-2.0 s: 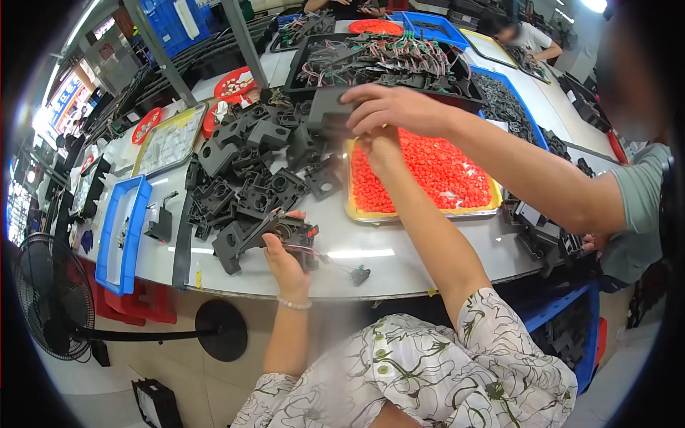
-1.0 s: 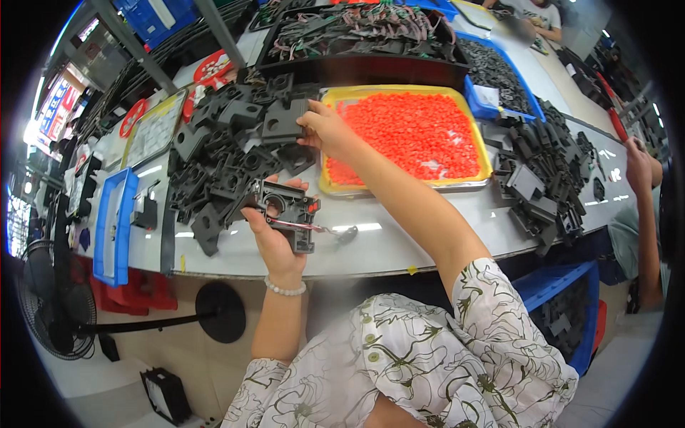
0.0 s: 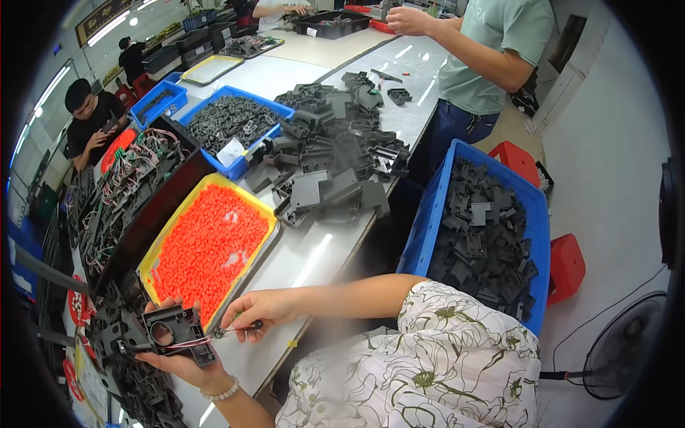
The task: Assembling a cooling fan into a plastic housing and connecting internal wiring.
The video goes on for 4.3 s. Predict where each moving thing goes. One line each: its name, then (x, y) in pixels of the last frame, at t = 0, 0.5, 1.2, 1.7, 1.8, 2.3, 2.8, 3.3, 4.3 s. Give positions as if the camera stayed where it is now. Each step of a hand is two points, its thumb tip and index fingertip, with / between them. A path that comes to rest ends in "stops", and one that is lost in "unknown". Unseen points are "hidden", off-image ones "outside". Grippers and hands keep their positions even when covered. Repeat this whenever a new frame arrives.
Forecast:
black plastic housing with wires: (177, 332) (181, 326) (186, 324) (192, 321) (195, 319) (201, 304) (200, 280) (188, 282) (177, 266)
left hand: (136, 354)/(149, 304) (142, 341)/(155, 297) (145, 340)/(159, 297) (151, 333)/(166, 290) (152, 330)/(168, 288) (155, 315)/(172, 273) (153, 282)/(176, 248) (140, 287)/(160, 257) (136, 265)/(158, 246)
right hand: (235, 325)/(227, 329) (241, 310)/(230, 304) (250, 315)/(239, 307) (272, 290)/(258, 280) (290, 263)/(275, 255) (391, 88)/(391, 76) (393, 59)/(399, 44) (395, 53)/(397, 38) (390, 40)/(398, 23)

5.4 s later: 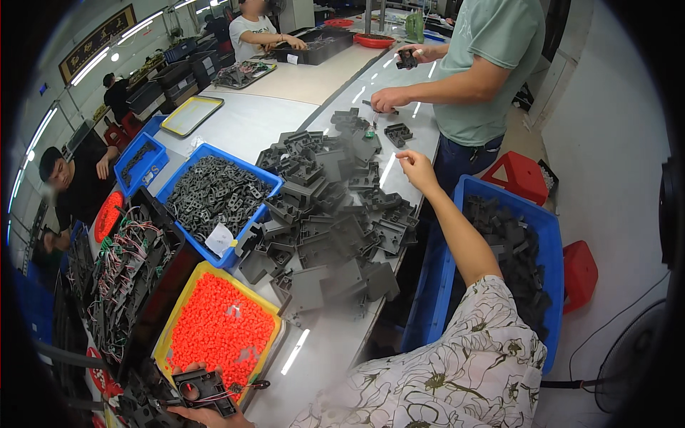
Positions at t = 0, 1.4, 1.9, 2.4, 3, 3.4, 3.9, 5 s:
black plastic housing with wires: (203, 391) (212, 395) (216, 404) (213, 396) (213, 396) (213, 396) (212, 399) (208, 400)
slim black plastic lever arm: (380, 107) (380, 107) (395, 69) (440, 35) (414, 33) (410, 55) (403, 46) (411, 47)
left hand: (166, 401)/(174, 367) (175, 410)/(182, 369) (180, 419)/(184, 379) (177, 408)/(183, 371) (180, 405)/(184, 374) (174, 412)/(179, 373) (170, 417)/(176, 371) (168, 418)/(169, 372)
right hand: (401, 161)/(397, 158) (435, 81)/(439, 65) (396, 80)/(398, 75) (440, 34)/(426, 36) (411, 42)/(407, 29) (406, 48)/(408, 45) (399, 54)/(409, 53) (416, 51)/(425, 52)

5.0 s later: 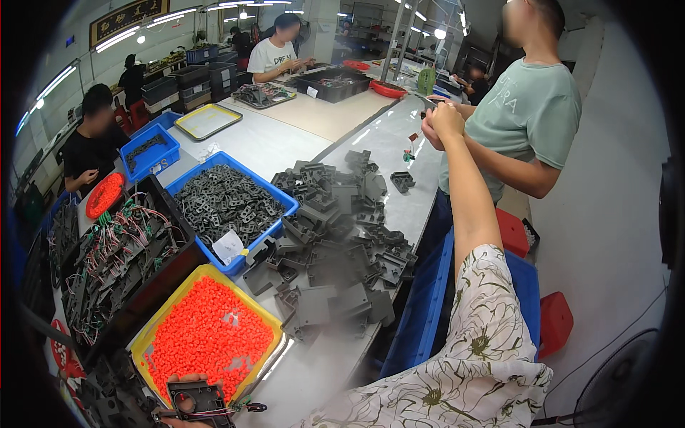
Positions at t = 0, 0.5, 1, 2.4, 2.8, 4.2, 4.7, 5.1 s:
black plastic housing with wires: (199, 403) (198, 404) (202, 412) outside outside outside outside outside
left hand: (152, 417)/(157, 368) (156, 412)/(170, 376) (159, 419)/(169, 379) outside outside outside outside/(153, 415) outside/(159, 413)
right hand: (433, 108)/(440, 111) (429, 115)/(435, 118) (413, 103)/(415, 96) unknown

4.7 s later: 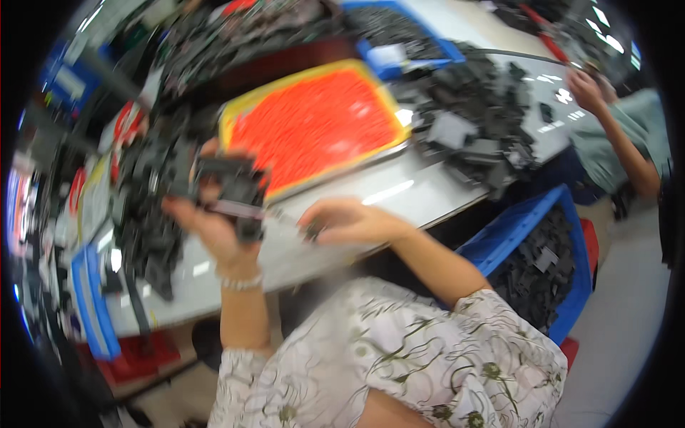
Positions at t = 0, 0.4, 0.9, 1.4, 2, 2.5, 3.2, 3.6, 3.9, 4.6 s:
black plastic housing with wires: (229, 193) (236, 192) (247, 182) (243, 182) (249, 186) (245, 187) (245, 193) (248, 190) (257, 187) (240, 197)
left hand: (159, 208)/(214, 145) (172, 195)/(222, 146) (182, 182)/(232, 135) (179, 182)/(228, 134) (180, 185)/(230, 136) (176, 193)/(229, 139) (185, 192)/(235, 144) (184, 194)/(235, 144) (187, 195)/(244, 143) (171, 211)/(227, 155)
right hand: (322, 244)/(303, 227) (354, 201)/(341, 180) (532, 80)/(533, 74) (564, 87)/(569, 86) (562, 96)/(559, 94) (528, 113)/(520, 110) (523, 124)/(520, 118) (503, 134)/(504, 124) (472, 159)/(473, 147) (330, 222)/(315, 197)

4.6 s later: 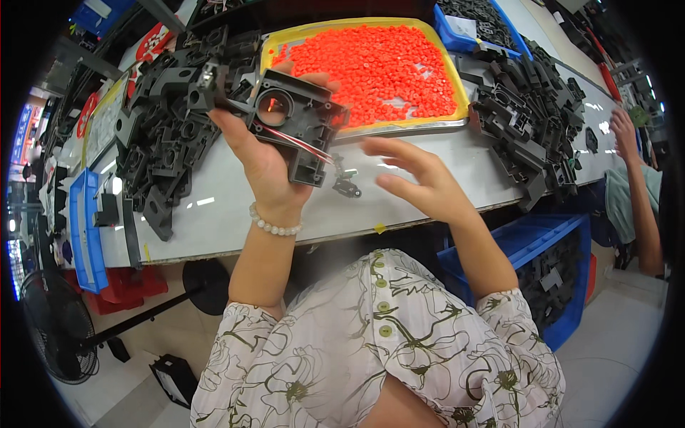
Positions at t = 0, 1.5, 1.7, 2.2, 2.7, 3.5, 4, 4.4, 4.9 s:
black plastic housing with wires: (293, 120) (258, 127) (262, 128) (272, 131) (291, 131) (288, 135) (288, 137) stops
left hand: (198, 121)/(288, 67) (172, 141)/(253, 78) unknown
right hand: (384, 178)/(374, 145) (364, 178)/(354, 155) (339, 188)/(331, 150) (342, 178)/(337, 167) (375, 146)/(363, 157) (373, 147)/(368, 125) (364, 156)/(362, 130) (374, 155)/(371, 131) (356, 151)/(345, 137)

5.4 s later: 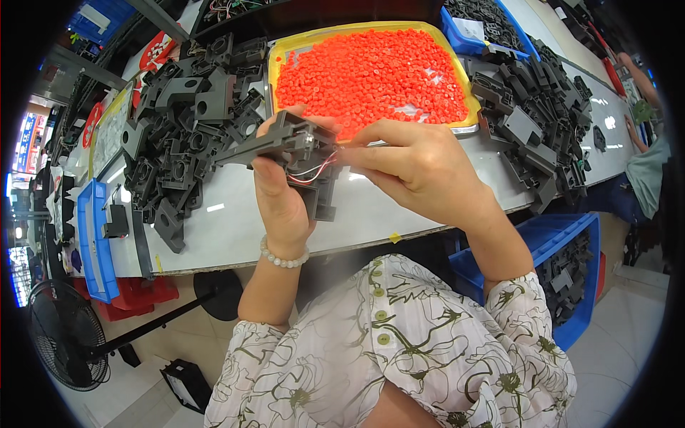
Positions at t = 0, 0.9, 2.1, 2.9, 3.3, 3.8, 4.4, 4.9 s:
black plastic housing with wires: (298, 156) (301, 163) (301, 172) (310, 169) (313, 167) (306, 175) (299, 179) (295, 182)
left hand: (249, 162)/(298, 109) (262, 181)/(296, 113) (241, 190)/(284, 117) (262, 173)/(301, 114) (270, 177)/(300, 114) (249, 195)/(294, 117) (234, 223)/(283, 123) (226, 236)/(273, 128)
right hand: (364, 169)/(353, 159) (370, 175)/(356, 162) (373, 179)/(373, 175) (372, 173)/(377, 171) (371, 169)/(370, 168) (361, 171)/(363, 165) (356, 181)/(356, 161) (356, 182)/(360, 166)

